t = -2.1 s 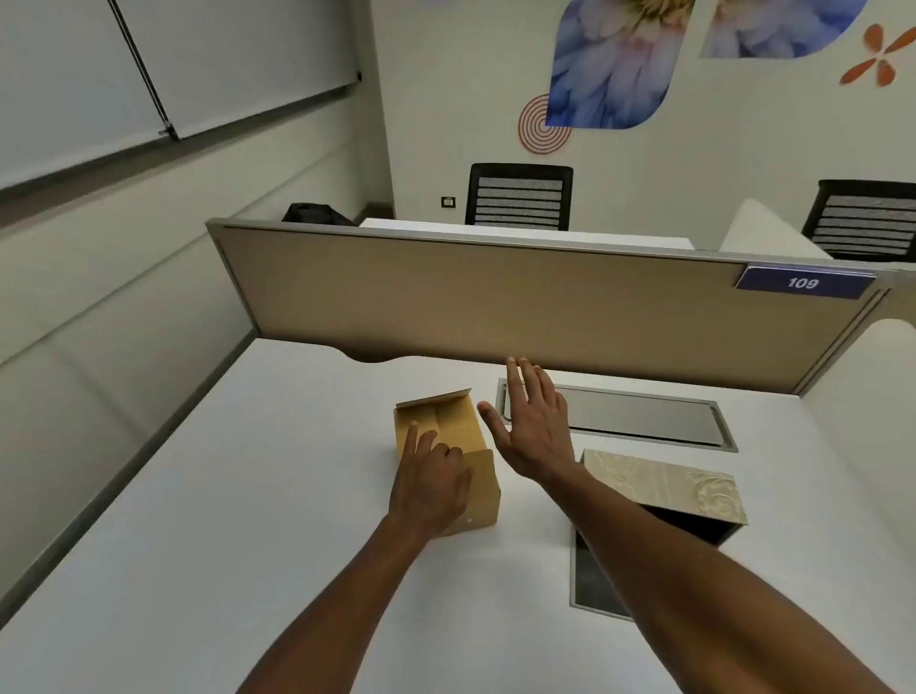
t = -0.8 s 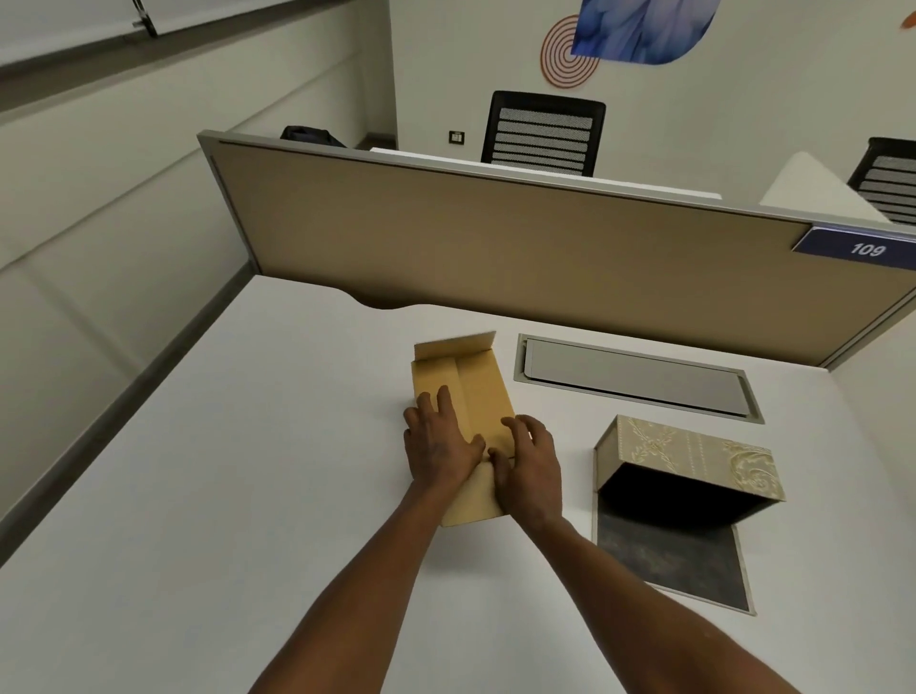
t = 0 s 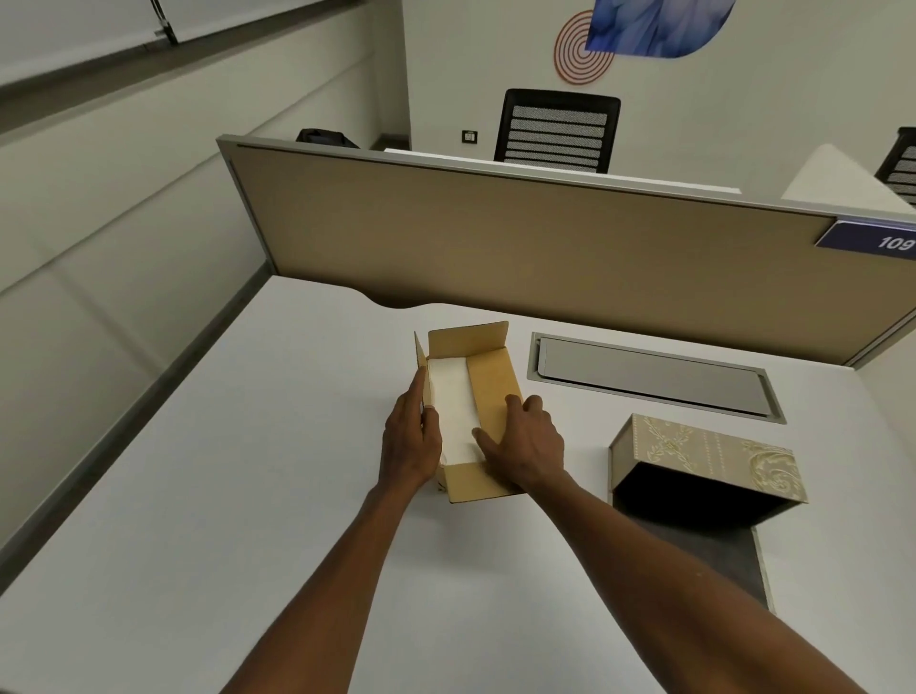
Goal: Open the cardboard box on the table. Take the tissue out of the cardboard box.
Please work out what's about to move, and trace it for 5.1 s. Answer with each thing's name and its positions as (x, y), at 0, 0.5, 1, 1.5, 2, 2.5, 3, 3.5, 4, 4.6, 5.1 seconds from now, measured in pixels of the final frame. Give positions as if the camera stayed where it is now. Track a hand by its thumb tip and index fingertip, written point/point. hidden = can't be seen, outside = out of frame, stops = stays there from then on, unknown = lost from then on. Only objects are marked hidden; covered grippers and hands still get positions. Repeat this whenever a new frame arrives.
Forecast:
stack of white tissues: (454, 408) (454, 408) (454, 408) (454, 408) (454, 408) (454, 408) (459, 406) (458, 405) (457, 404) (464, 403) (476, 372)
left hand: (431, 401)/(423, 368) (443, 450)/(468, 394) (436, 435)/(455, 349) (432, 436)/(446, 339) (434, 435)/(441, 341) (425, 427)/(433, 343) (434, 434)/(440, 344) (432, 435)/(436, 345) (429, 435)/(435, 347) (444, 437)/(437, 341) (458, 413)/(428, 330)
right hand: (472, 430)/(509, 403) (468, 421)/(504, 390) (484, 389)/(506, 388) (559, 393)/(560, 381) (496, 390)/(512, 378) (440, 383)/(475, 377) (438, 379)/(466, 383) (431, 370)/(461, 384) (433, 373)/(468, 375) (441, 380)/(456, 386) (465, 341)/(473, 342)

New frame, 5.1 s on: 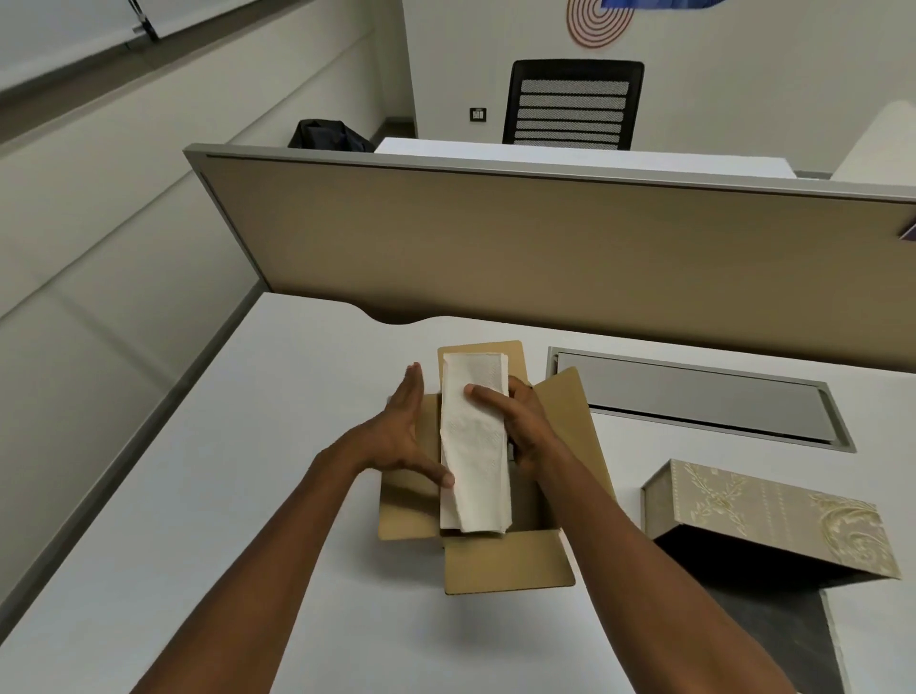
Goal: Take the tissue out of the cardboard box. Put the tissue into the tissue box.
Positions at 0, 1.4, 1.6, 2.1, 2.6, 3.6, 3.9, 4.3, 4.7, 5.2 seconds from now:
stack of white tissues: (475, 442) (591, 502) (668, 573) outside (797, 638) (782, 616) (791, 622) (782, 614) stops
left hand: (459, 474)/(424, 366) (530, 473)/(508, 455) (597, 510)/(566, 487) (732, 592)/(673, 569) (711, 565)/(683, 567) (679, 551)/(676, 551) (685, 557)/(687, 549) (684, 551)/(664, 538) (681, 552)/(653, 548) (693, 555)/(644, 528)
right hand: (465, 386)/(478, 378) (682, 459)/(673, 456) (758, 559)/(739, 522) (902, 683)/(855, 670) (863, 596)/(835, 630) (833, 602)/(817, 601) (828, 611)/(811, 595) (832, 595)/(818, 595) (846, 600)/(839, 593) (843, 597)/(843, 591)

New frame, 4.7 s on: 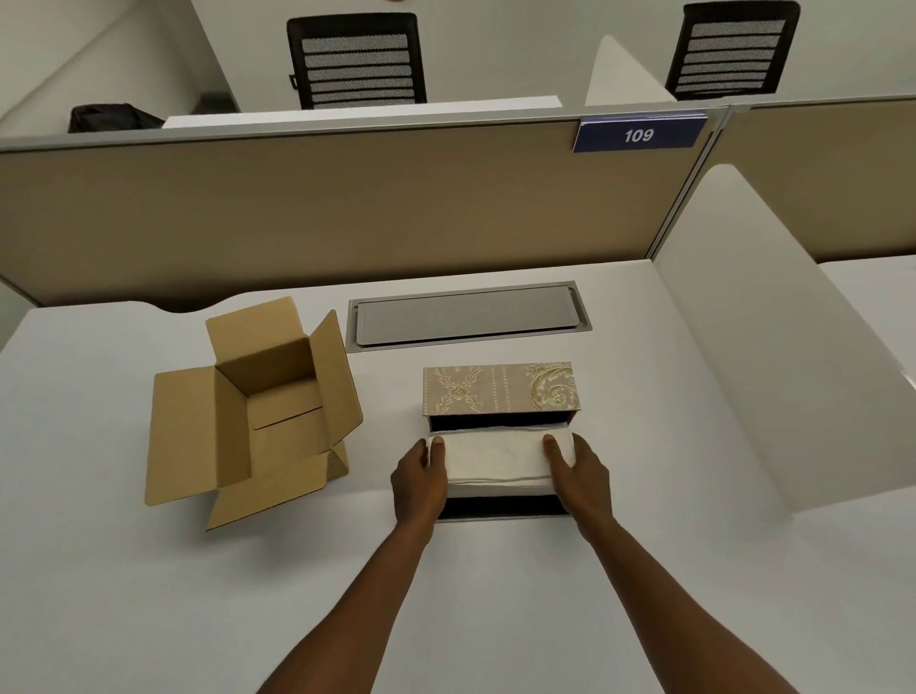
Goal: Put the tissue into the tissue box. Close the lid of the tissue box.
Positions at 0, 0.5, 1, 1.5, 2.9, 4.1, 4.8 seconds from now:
stack of white tissues: (499, 459) (499, 460) (500, 459) (501, 460) (502, 460) (506, 480) (508, 488)
beige patterned tissue box: (499, 406) (499, 406) (499, 406) (499, 406) (494, 405) (503, 440) (503, 445)
left hand: (436, 439)/(429, 444) (447, 439)/(421, 431) (453, 445)/(434, 438) (440, 438)/(437, 445) (523, 519)/(528, 464) (521, 534)/(532, 470) (511, 543)/(510, 477)
right hand: (550, 437)/(560, 435) (550, 435)/(566, 433) (559, 439)/(561, 438) (563, 439)/(563, 445) (508, 391)/(537, 342) (474, 443)/(492, 415) (473, 452)/(491, 425)

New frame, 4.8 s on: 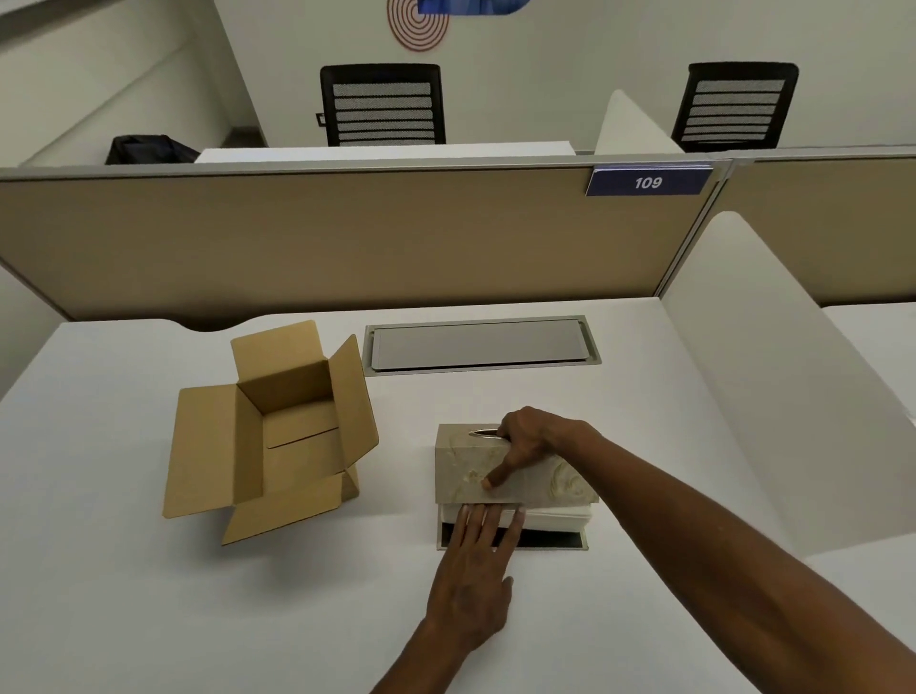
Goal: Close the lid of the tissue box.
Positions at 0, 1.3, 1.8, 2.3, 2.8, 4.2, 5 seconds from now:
beige patterned tissue box: (514, 474) (514, 486) (514, 495) (514, 497) (513, 505) stops
left hand: (520, 574)/(521, 506) (493, 562)/(483, 532) (483, 590)/(467, 548) (480, 593)/(466, 552) (466, 535)/(434, 506) (495, 546)/(489, 505) (472, 520)/(435, 480)
right hand: (484, 479)/(502, 453) (479, 523)/(481, 459) (482, 543)/(505, 499) (476, 543)/(503, 504) (487, 547)/(504, 512) (529, 564)/(532, 519) (559, 519)/(593, 493)

